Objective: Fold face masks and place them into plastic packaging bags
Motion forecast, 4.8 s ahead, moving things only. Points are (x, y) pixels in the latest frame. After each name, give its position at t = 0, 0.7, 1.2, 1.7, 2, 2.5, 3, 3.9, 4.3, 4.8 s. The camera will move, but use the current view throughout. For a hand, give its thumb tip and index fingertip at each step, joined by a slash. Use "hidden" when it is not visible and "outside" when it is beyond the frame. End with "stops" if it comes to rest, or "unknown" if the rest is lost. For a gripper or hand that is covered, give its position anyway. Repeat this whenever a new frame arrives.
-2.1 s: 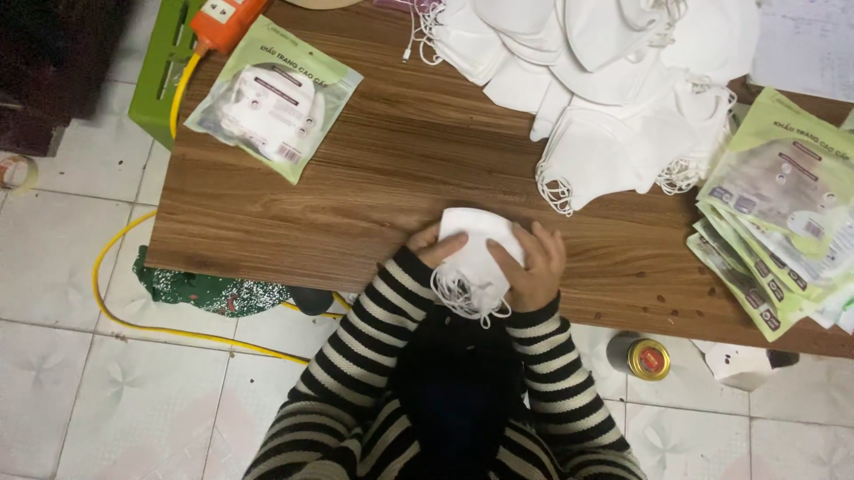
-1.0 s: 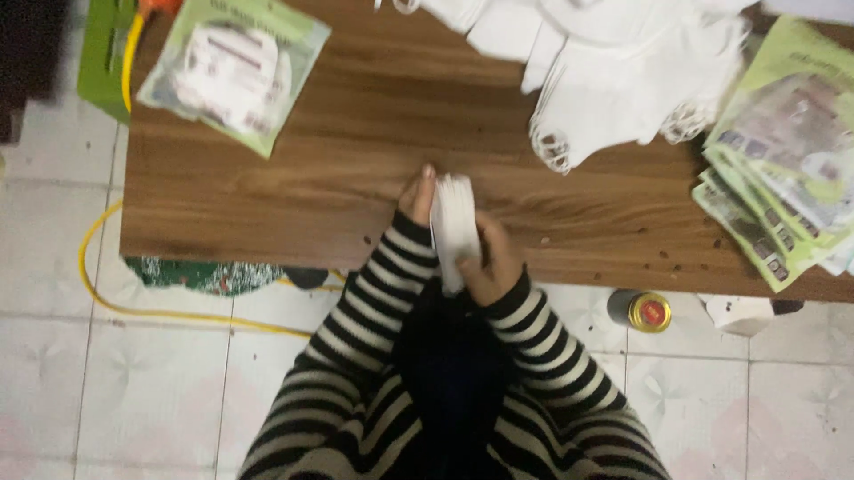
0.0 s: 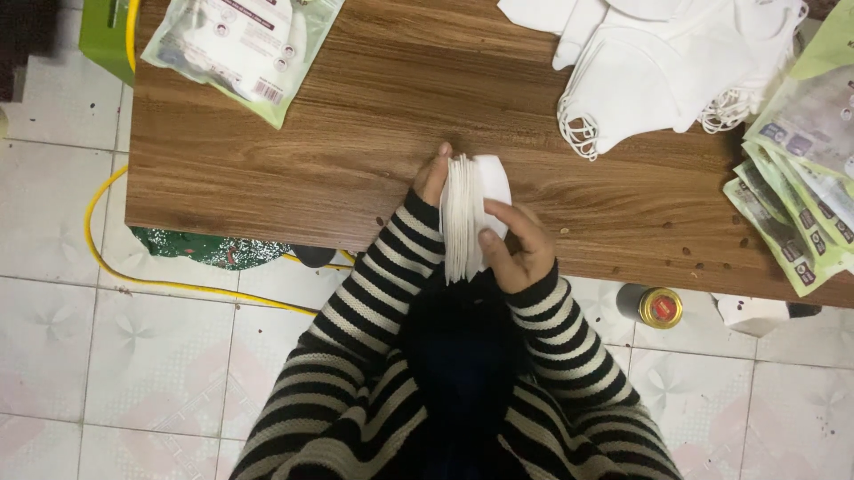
left hand: (444, 146)/(464, 166) (448, 146)/(471, 172) (455, 152)/(476, 157) (459, 157)/(479, 163) (455, 162)/(475, 165) (457, 156)/(476, 172) (455, 154)/(473, 172) (456, 154)/(472, 177) stops
right hand: (484, 231)/(488, 202) (502, 220)/(517, 186) (484, 228)/(488, 204) (490, 219)/(488, 200) (490, 218)/(491, 199) (479, 228)/(485, 201) (488, 226)/(484, 205) (475, 233)/(486, 200) (496, 220)/(483, 204) (477, 232)/(483, 202)

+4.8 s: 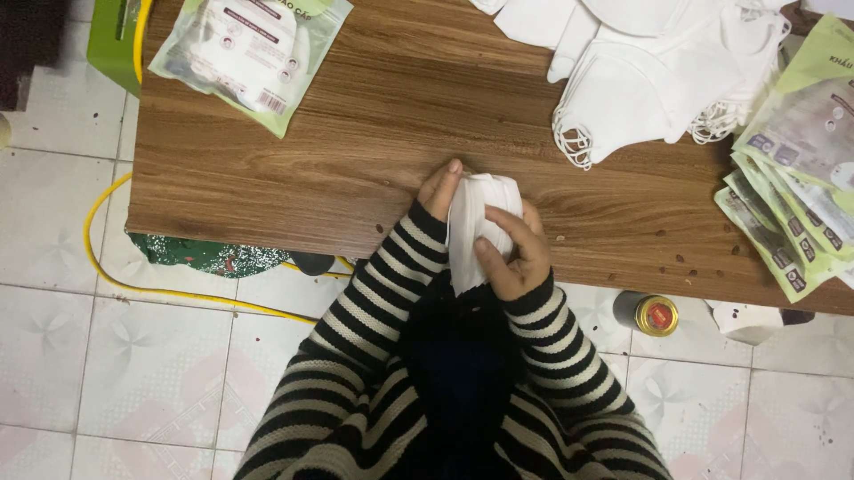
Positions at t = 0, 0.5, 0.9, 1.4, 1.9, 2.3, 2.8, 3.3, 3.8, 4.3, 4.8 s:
stack of folded white masks: (479, 228) (479, 227) (479, 228) (479, 227) (481, 227) (483, 226) (497, 214) (525, 135) (506, 185) (493, 167) (493, 155)
left hand: (459, 164)/(473, 189) (458, 165)/(473, 188) (460, 163)/(473, 189) (458, 163)/(470, 188) (458, 163)/(471, 190) (460, 158)/(474, 188) (468, 156)/(475, 165) (492, 184)/(494, 162) (536, 190)/(515, 158) (499, 172)/(479, 139) (464, 149)/(445, 115)
right hand: (478, 238)/(483, 209) (493, 236)/(483, 216) (495, 229)/(506, 197) (488, 235)/(492, 209) (475, 238)/(485, 208) (482, 231)/(487, 204) (512, 221)/(539, 176) (542, 162)/(598, 119) (512, 206)/(557, 133) (681, 249)/(699, 250) (679, 236)/(681, 238)

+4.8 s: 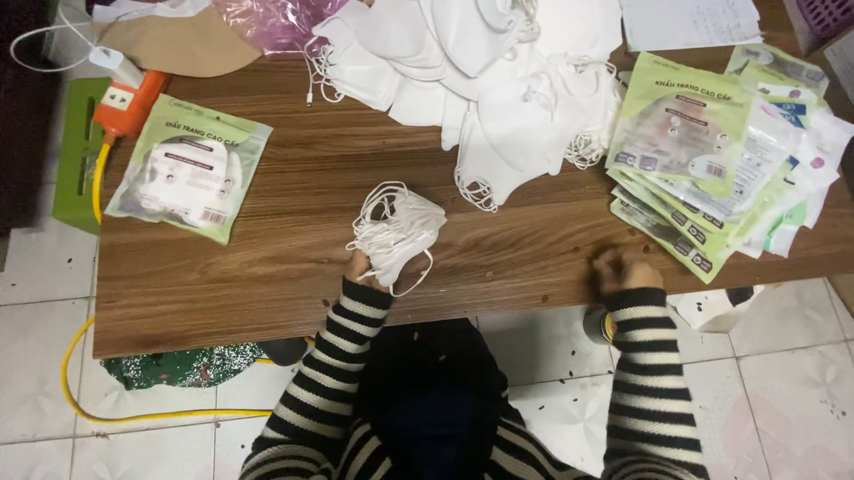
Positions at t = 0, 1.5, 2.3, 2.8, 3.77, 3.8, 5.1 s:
stack of folded white masks: (399, 232) (354, 225) (353, 227) (353, 227) (210, 256) (216, 255) (450, 260)
green plastic packaging bag: (681, 124) (707, 116) (704, 114) (704, 114) (367, 229) (364, 232) (352, 235)
left hand: (371, 234)/(352, 209) (358, 247)/(355, 225) (358, 249)/(360, 231) (361, 244)/(350, 227) (251, 253)/(223, 265) (248, 257)/(214, 264) (402, 247)/(379, 209)
right hand: (595, 262)/(600, 262) (642, 192)/(674, 171) (649, 184)/(666, 160) (658, 189)/(667, 183) (311, 270)/(314, 260) (312, 268)/(313, 259) (453, 274)/(463, 242)

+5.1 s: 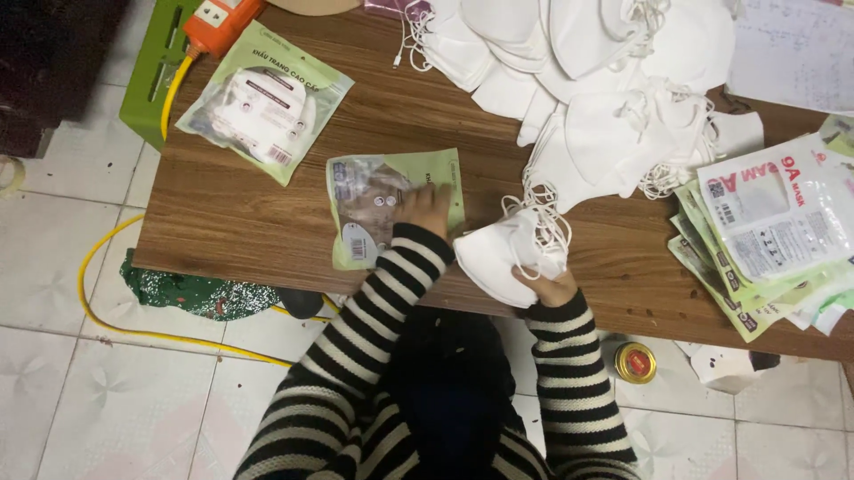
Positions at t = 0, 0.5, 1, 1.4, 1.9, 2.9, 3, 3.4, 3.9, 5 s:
stack of folded white masks: (511, 253) (447, 221) (445, 226) (441, 228) (451, 234) (407, 259) (390, 248) (346, 164) (355, 99) (380, 101)
green plastic packaging bag: (394, 207) (389, 214) (357, 218) (354, 215) (383, 212) (425, 252) (405, 238) (366, 150) (362, 84) (381, 91)
green bag packed with masks: (264, 103) (264, 103) (264, 103) (264, 103) (264, 103) (264, 103) (264, 103) (264, 103) (265, 90) (284, 90)
left hand: (460, 229)/(447, 186) (447, 205)/(438, 207) (395, 197)/(399, 190) (404, 214)/(404, 207) (429, 204)/(437, 205) (403, 239)/(388, 224) (386, 236)/(372, 224) (312, 176)/(264, 149) (303, 114)/(253, 84) (448, 195)/(454, 184)
right hand: (512, 267)/(528, 238) (452, 222)/(457, 192) (451, 234)/(455, 221) (444, 238)/(447, 220) (432, 232)/(433, 214) (479, 204)/(493, 185) (476, 196)/(492, 175) (356, 220)/(375, 169) (378, 153)/(370, 123) (584, 178)/(586, 155)

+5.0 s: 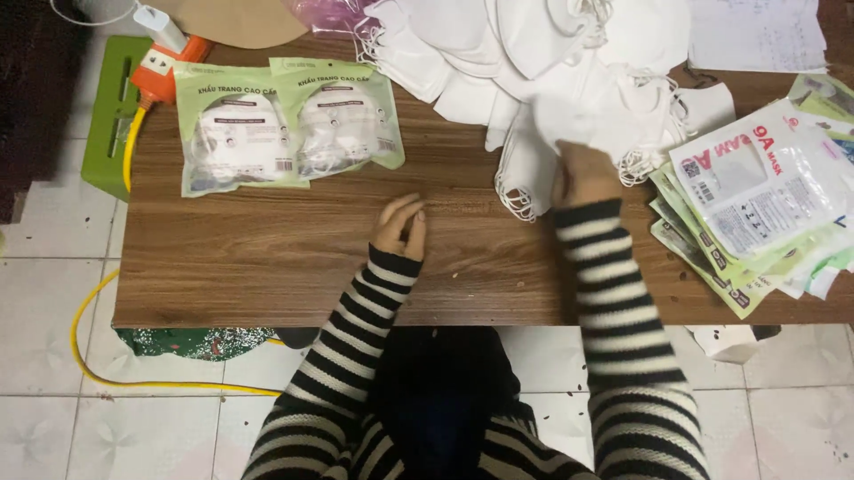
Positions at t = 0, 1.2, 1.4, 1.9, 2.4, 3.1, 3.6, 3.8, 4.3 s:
white face mask: (580, 127) (466, 245) (465, 245) (452, 241) hidden hidden hidden hidden hidden
white face mask: hidden (535, 159) (537, 160) (510, 232) (455, 243) (463, 241) (462, 242) (457, 242) hidden
white face mask: hidden hidden hidden (529, 167) (529, 167) (529, 167) (521, 174) (517, 197) (459, 244)
left hand: (419, 213)/(423, 201) (435, 222)/(450, 218) (437, 221)/(450, 218) (431, 219)/(444, 215) (426, 215)/(445, 217) (435, 221)/(446, 215) (435, 221)/(446, 215) (434, 218)/(446, 213) (429, 218)/(443, 213)
right hand: (557, 173)/(557, 149) (542, 186)/(569, 146) (540, 186)/(564, 157) (510, 227)/(517, 197) (468, 243)/(473, 213) (540, 185)/(558, 159) (546, 177)/(553, 172) (545, 187)/(552, 186) (479, 229)/(486, 228)

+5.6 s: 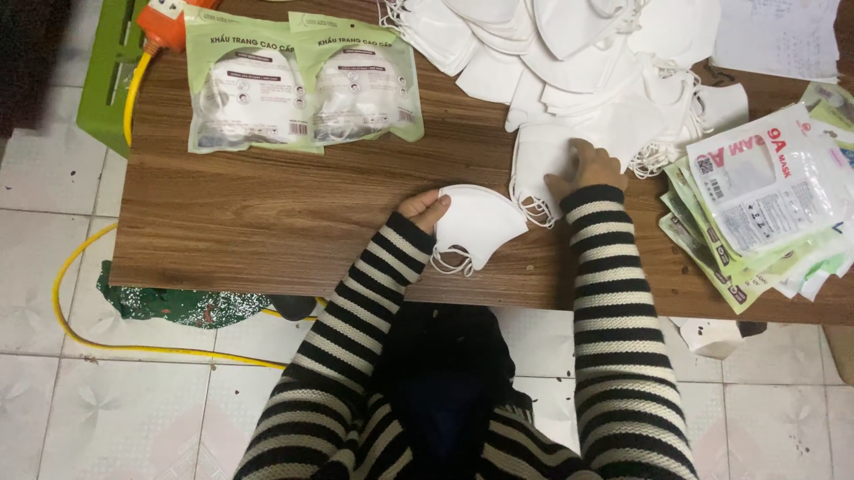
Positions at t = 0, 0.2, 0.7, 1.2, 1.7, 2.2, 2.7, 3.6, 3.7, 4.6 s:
white face mask: (548, 157) (546, 158) (534, 181) (472, 219) (479, 218) (479, 219) (467, 219) hidden hidden hidden
white face mask: hidden hidden hidden (549, 155) (549, 155) (540, 161) (528, 184) (480, 219) stops
white face mask: hidden hidden hidden hidden hidden hidden hidden (544, 151) (544, 151) (540, 177)
right hand: (549, 180)/(575, 145) (548, 179)/(564, 164) (540, 192)/(560, 169) (483, 219)/(494, 202) (557, 156)/(577, 130) (560, 167)/(570, 152) (549, 171)/(550, 171) (535, 165)/(549, 151) (546, 172)/(572, 142) (566, 162)/(568, 161)

